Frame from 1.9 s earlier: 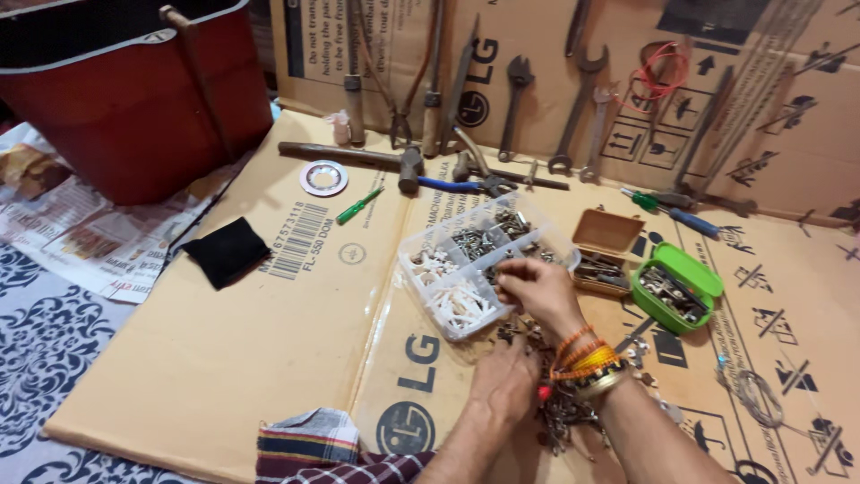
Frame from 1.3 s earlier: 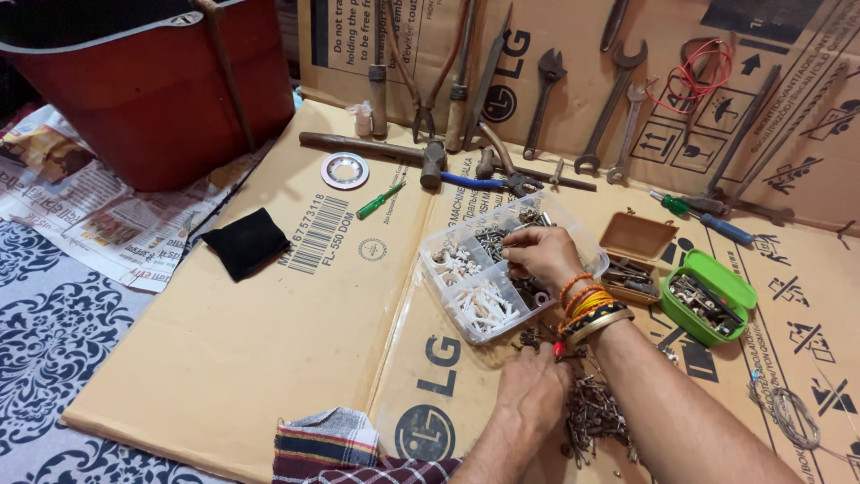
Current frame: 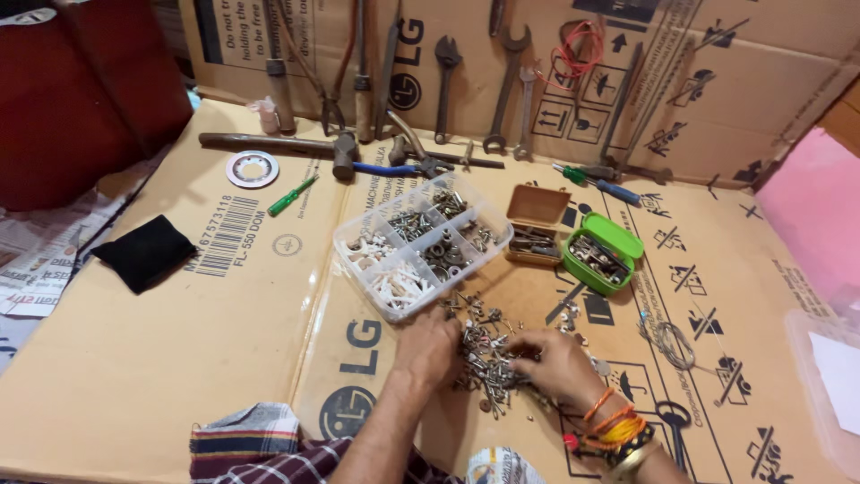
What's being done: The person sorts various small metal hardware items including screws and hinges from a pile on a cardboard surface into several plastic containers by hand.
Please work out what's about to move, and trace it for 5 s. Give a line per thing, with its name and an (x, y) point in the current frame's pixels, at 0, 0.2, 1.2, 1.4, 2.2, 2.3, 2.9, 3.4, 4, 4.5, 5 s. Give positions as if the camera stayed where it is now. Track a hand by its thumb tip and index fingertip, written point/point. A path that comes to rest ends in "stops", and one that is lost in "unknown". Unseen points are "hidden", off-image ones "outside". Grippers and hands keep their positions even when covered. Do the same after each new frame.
pile of mixed screws and hardware: (492, 360) (492, 360) (492, 360) (492, 360) (527, 361) (528, 365) (525, 359) (509, 362) stops
short metal bolt: hidden (514, 384) (487, 227) (466, 200) hidden hidden hidden hidden hidden hidden hidden
small metal fastener: hidden hidden hidden hidden hidden hidden hidden (569, 414) (545, 405) (551, 386) (453, 234)
left hand: (443, 339)/(452, 332) (443, 336)/(445, 333) (440, 333)/(444, 329) (439, 337)/(441, 328) (479, 392)/(477, 357) (494, 419)/(492, 367) (535, 441)/(544, 405) (536, 466)/(534, 448) (523, 432)/(541, 417) (553, 393)/(551, 391) (470, 348)/(480, 325)
right hand: (512, 360)/(509, 347) (513, 395)/(512, 375) (490, 225)/(488, 228) (469, 201)/(472, 202) (569, 386)/(578, 358) (551, 393)/(557, 362) (627, 385)/(627, 377) (576, 417)/(579, 402) (554, 419)/(549, 418) (559, 394)/(558, 386) (453, 235)/(454, 234)

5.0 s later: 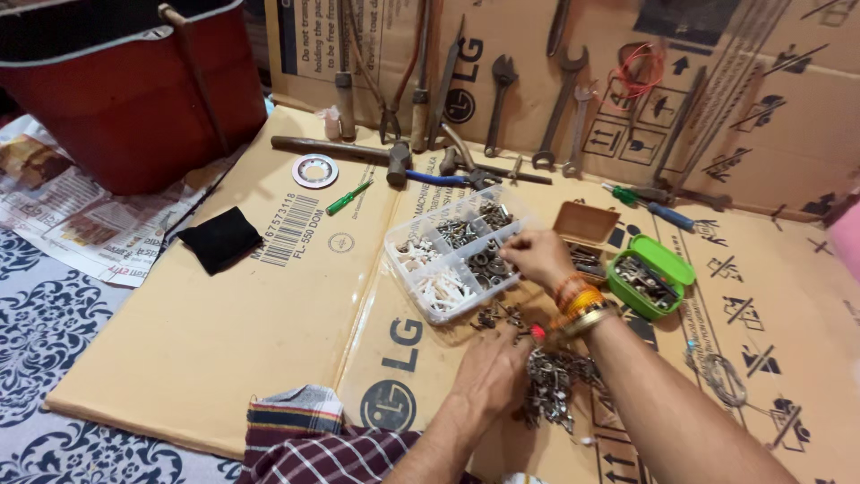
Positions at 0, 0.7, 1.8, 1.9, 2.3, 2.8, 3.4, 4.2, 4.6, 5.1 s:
long thin screw: hidden (528, 337) (587, 375) (583, 375) (550, 352) (540, 357) (537, 276) hidden hidden hidden
left hand: (513, 366)/(525, 343) (514, 364)/(521, 356) (507, 370)/(516, 357) (513, 383)/(518, 357) (547, 385)/(535, 364) (537, 367)/(535, 363) (510, 358)/(514, 360) (524, 359)/(510, 355) (517, 373)/(521, 360) (518, 375)/(519, 362)
right hand: (502, 252)/(503, 251) (533, 342)/(540, 330) (601, 356)/(583, 351) (599, 356)/(580, 349) (561, 357)/(554, 353) (549, 371)/(544, 365) (543, 283)/(543, 279) (577, 340)/(577, 332) (601, 425)/(601, 407) (597, 416)/(599, 408)

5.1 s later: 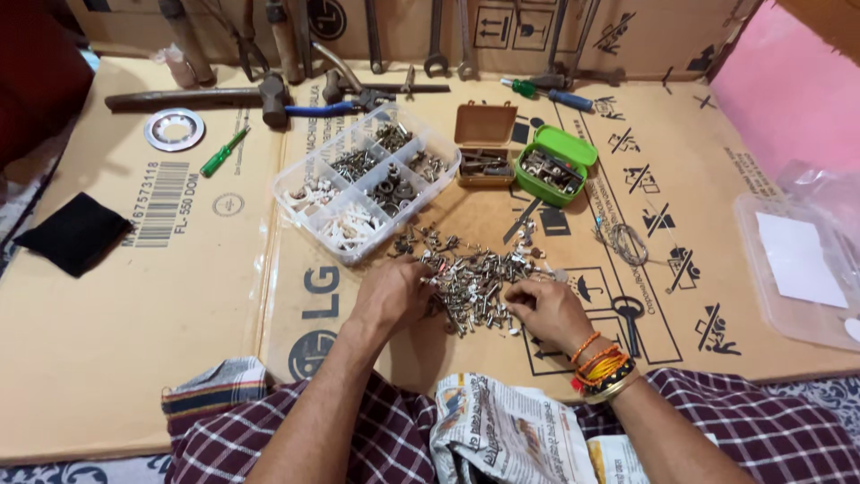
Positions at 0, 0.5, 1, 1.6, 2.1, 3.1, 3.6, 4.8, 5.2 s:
white plastic cable clip: hidden (499, 309) (504, 303) (509, 273) (368, 191) hidden hidden hidden hidden
small brownish screw: hidden hidden hidden hidden hidden hidden (524, 277) (468, 274) (446, 253)
left hand: (429, 288)/(429, 275) (429, 288)/(428, 275) (428, 291)/(428, 275) (430, 292)/(431, 273) (431, 292)/(427, 280) (431, 297)/(433, 275) (434, 303)/(435, 276) (461, 282)/(458, 281) (445, 260)/(441, 261)
right hand: (509, 305)/(511, 297) (499, 317)/(507, 306) (511, 308)/(505, 299) (509, 279)/(509, 274) (372, 195)/(374, 185) (538, 272)/(538, 264) (524, 283)/(528, 277) (483, 279)/(478, 269) (460, 260)/(455, 251)

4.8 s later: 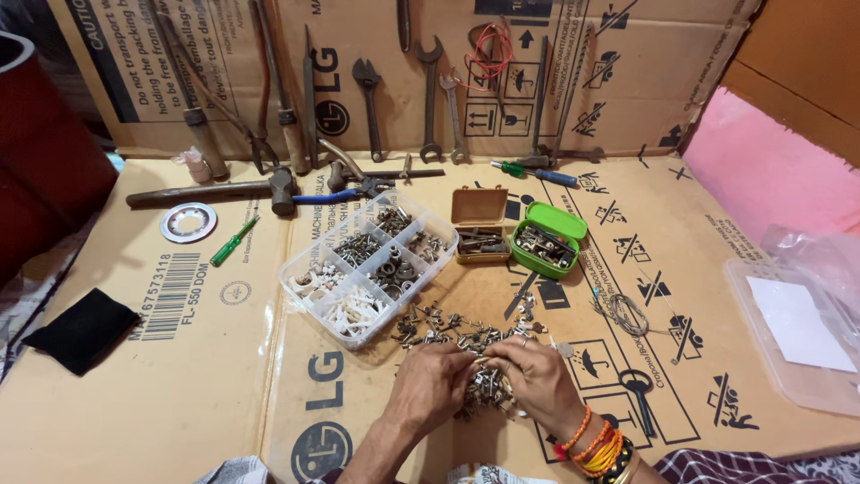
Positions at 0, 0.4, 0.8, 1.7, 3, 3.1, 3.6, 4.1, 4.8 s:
small brownish screw: (481, 358) (458, 337) (444, 250) (443, 248) hidden hidden hidden hidden hidden
small silver hardware piece: hidden hidden hidden hidden (524, 360) (509, 363) (462, 358) (404, 277) (379, 259)
left hand: (475, 367)/(471, 365) (457, 344)/(453, 345) (450, 343)/(441, 324) (449, 353)/(442, 341) (463, 390)/(460, 359) (465, 389)/(461, 356) (461, 366)/(448, 367) (448, 361)/(446, 349) (455, 364)/(447, 352)
right hand: (496, 362)/(490, 352) (472, 343)/(467, 334) (450, 257)/(449, 249) (445, 253)/(447, 248) (533, 362)/(531, 358) (516, 364)/(516, 357) (468, 361)/(467, 350) (407, 279)/(410, 272) (378, 257)/(383, 251)

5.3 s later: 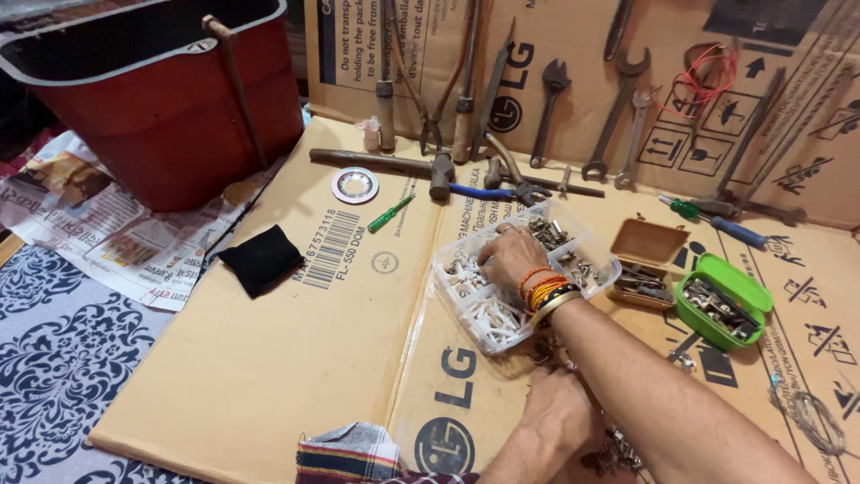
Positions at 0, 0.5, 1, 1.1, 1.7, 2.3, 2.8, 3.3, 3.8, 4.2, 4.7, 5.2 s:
dark metal screw: hidden hidden hidden hidden hidden (683, 438) (685, 436) (620, 365) (551, 334) (566, 326) (564, 314) (553, 306)
left hand: (597, 415)/(596, 405) (596, 418)/(583, 408) (596, 453)/(593, 433) (604, 465)/(606, 442) (594, 452)/(602, 445) (591, 439)/(594, 418) (594, 433)/(594, 417) (589, 429)/(594, 414) (582, 401)/(588, 394) (588, 413)/(599, 403) (596, 429)/(602, 414) (593, 419)/(601, 416)
right hand: (485, 273)/(481, 262) (528, 289)/(531, 275) (725, 451)/(724, 439) (737, 464)/(734, 451) (685, 446)/(685, 439) (688, 443)/(684, 440) (703, 448)/(694, 434) (628, 372)/(628, 366) (556, 341)/(554, 329) (574, 335)/(567, 324) (571, 321)/(563, 309) (558, 308)/(553, 305)

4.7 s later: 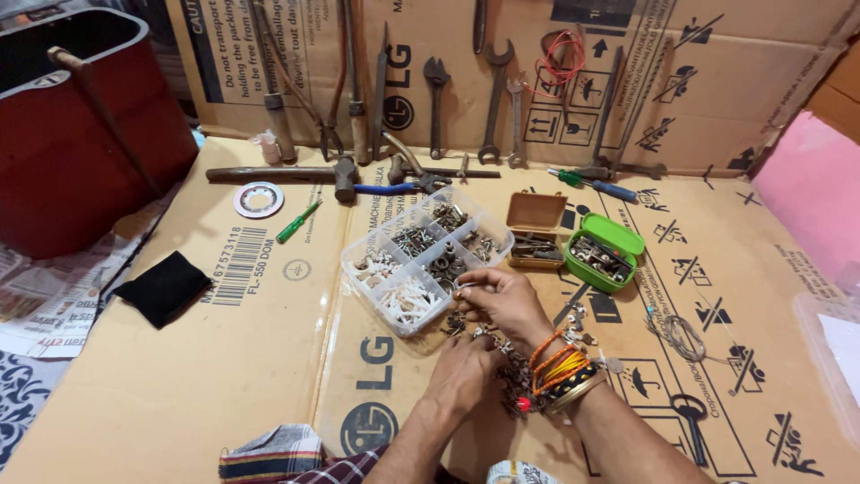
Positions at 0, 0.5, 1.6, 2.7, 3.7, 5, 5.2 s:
pile of mixed screws and hardware: (519, 376) (519, 376) (519, 376) (518, 367) (521, 356) hidden hidden
small cable clip: hidden hidden hidden hidden (567, 313) (400, 260) (394, 244)
left hand: (501, 380)/(505, 366) (498, 373)/(506, 368) (492, 366)/(496, 366) (501, 402)/(475, 335) (511, 414)/(519, 385) (501, 361)/(501, 341) (496, 367)/(505, 338)
right hand: (464, 290)/(458, 280) (458, 281)/(454, 280) (562, 358)/(564, 327) (568, 393)/(548, 337) (584, 338)/(564, 319) (401, 266)/(402, 257) (393, 254)/(397, 246)

